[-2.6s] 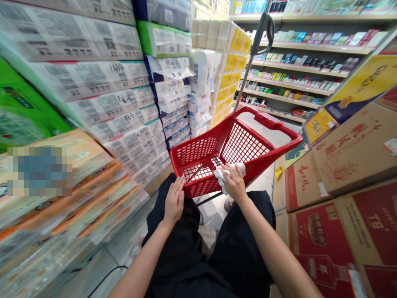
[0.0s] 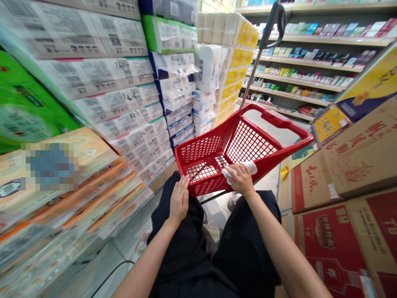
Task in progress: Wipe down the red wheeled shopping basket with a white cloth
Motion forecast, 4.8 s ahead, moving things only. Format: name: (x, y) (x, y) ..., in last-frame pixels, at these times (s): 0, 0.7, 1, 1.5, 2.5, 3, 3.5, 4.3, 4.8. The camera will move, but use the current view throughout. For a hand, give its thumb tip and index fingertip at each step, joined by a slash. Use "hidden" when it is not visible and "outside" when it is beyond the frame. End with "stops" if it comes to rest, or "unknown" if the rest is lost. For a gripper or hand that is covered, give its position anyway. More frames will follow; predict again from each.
white cloth: (241, 171) (211, 181) (214, 179) (236, 172) (241, 170) (210, 181) (234, 172) (211, 180) (242, 170)
right hand: (226, 175)/(222, 169) (191, 188)/(188, 179) (199, 188)/(193, 180) (225, 178)/(222, 168) (231, 177)/(226, 167) (191, 190)/(187, 181) (223, 180)/(216, 170) (194, 190)/(187, 181) (232, 176)/(227, 166)

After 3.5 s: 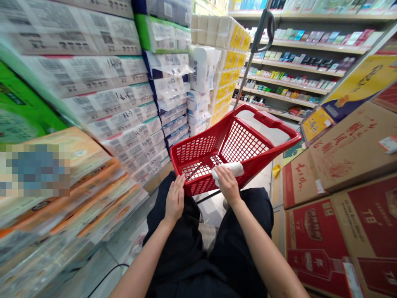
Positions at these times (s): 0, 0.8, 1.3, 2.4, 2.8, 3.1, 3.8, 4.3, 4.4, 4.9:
white cloth: (229, 171) (208, 179) (237, 168) (236, 168) (212, 179) (210, 178) (220, 174) (210, 178) (216, 175) (224, 172)
right hand: (219, 178)/(212, 169) (190, 189)/(184, 181) (227, 174)/(223, 165) (226, 174)/(220, 166) (193, 186)/(189, 178) (194, 188)/(188, 179) (204, 182)/(199, 173) (198, 186)/(192, 178) (208, 182)/(203, 174) (211, 179)/(207, 171)

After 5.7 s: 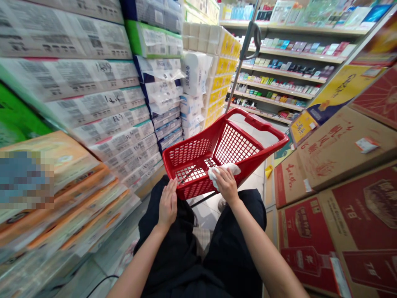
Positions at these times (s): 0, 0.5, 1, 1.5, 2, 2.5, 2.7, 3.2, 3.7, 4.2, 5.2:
white cloth: (225, 171) (208, 178) (210, 176) (220, 173) (199, 180) (227, 170) (216, 174) (203, 178) (227, 171) (196, 184) (259, 167)
red wheeled shopping basket: (218, 155) (218, 154) (219, 155) (219, 154) (219, 154) (219, 154) (219, 154) (219, 154) (218, 155) (218, 157) (211, 164)
left hand: (174, 195)/(178, 181) (174, 195)/(178, 181) (174, 195)/(178, 181) (174, 195)/(177, 181) (174, 195)/(177, 181) (174, 195)/(177, 181) (174, 195)/(177, 181) (174, 195)/(177, 181) (173, 195)/(177, 181) (165, 196)/(170, 182) (218, 191)/(217, 175)
right hand: (215, 179)/(210, 171) (193, 187)/(187, 177) (202, 185)/(194, 176) (207, 180)/(202, 171) (186, 192)/(178, 184) (218, 176)/(213, 167) (203, 181)/(198, 173) (191, 189)/(183, 181) (215, 176)/(210, 169) (175, 192)/(171, 184) (243, 173)/(238, 164)

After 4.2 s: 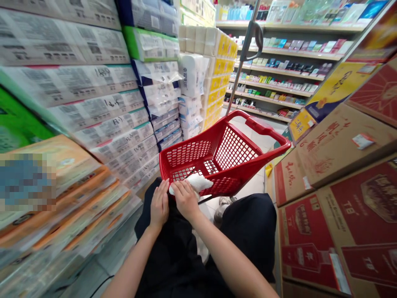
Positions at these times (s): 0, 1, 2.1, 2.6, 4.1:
white cloth: (195, 183) (256, 166) (233, 173) (254, 167) (252, 168)
red wheeled shopping basket: (216, 156) (209, 164) stops
left hand: (165, 196)/(169, 182) (216, 190)/(215, 174) (218, 194)/(213, 176) (218, 194)/(213, 177) (220, 199)/(212, 178)
right hand: (174, 192)/(170, 184) (240, 171)/(235, 163) (220, 181)/(214, 173) (238, 173)/(232, 165) (236, 175)/(231, 165)

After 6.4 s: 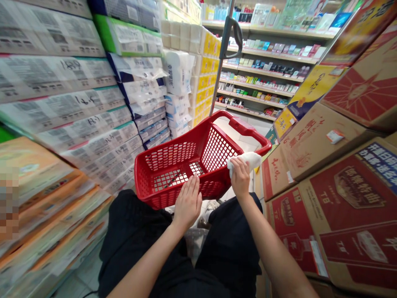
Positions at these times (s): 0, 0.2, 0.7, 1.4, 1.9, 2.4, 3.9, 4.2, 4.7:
white cloth: (246, 161) (223, 170) (248, 161) (241, 163) (217, 172) (248, 160) (220, 172) (239, 164) (219, 171)
right hand: (234, 168)/(228, 159) (211, 178)/(204, 170) (238, 168)/(232, 159) (230, 172)/(223, 163) (208, 182)/(201, 173) (241, 167)/(234, 158) (209, 177)/(203, 171) (230, 167)/(224, 161) (206, 178)/(201, 171)

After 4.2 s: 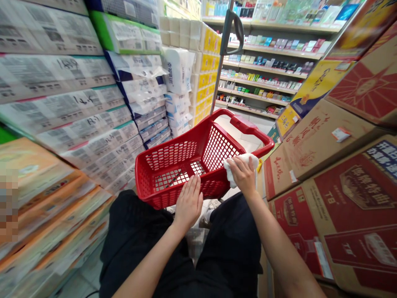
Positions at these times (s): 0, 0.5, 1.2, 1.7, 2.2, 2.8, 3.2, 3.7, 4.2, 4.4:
white cloth: (241, 165) (220, 172) (218, 173) (244, 163) (221, 172) (267, 155) (250, 158) (269, 154) (250, 159) (267, 155)
left hand: (201, 194)/(201, 177) (200, 195)/(201, 178) (200, 195)/(200, 178) (201, 194)/(201, 178) (209, 192)/(203, 175) (238, 179)/(234, 163) stops
right hand: (231, 168)/(226, 161) (207, 179)/(202, 172) (207, 179)/(203, 172) (233, 167)/(228, 161) (212, 178)/(206, 172) (267, 149)/(260, 145) (240, 168)/(232, 161) (272, 146)/(265, 142) (239, 167)/(232, 161) (265, 152)/(258, 147)

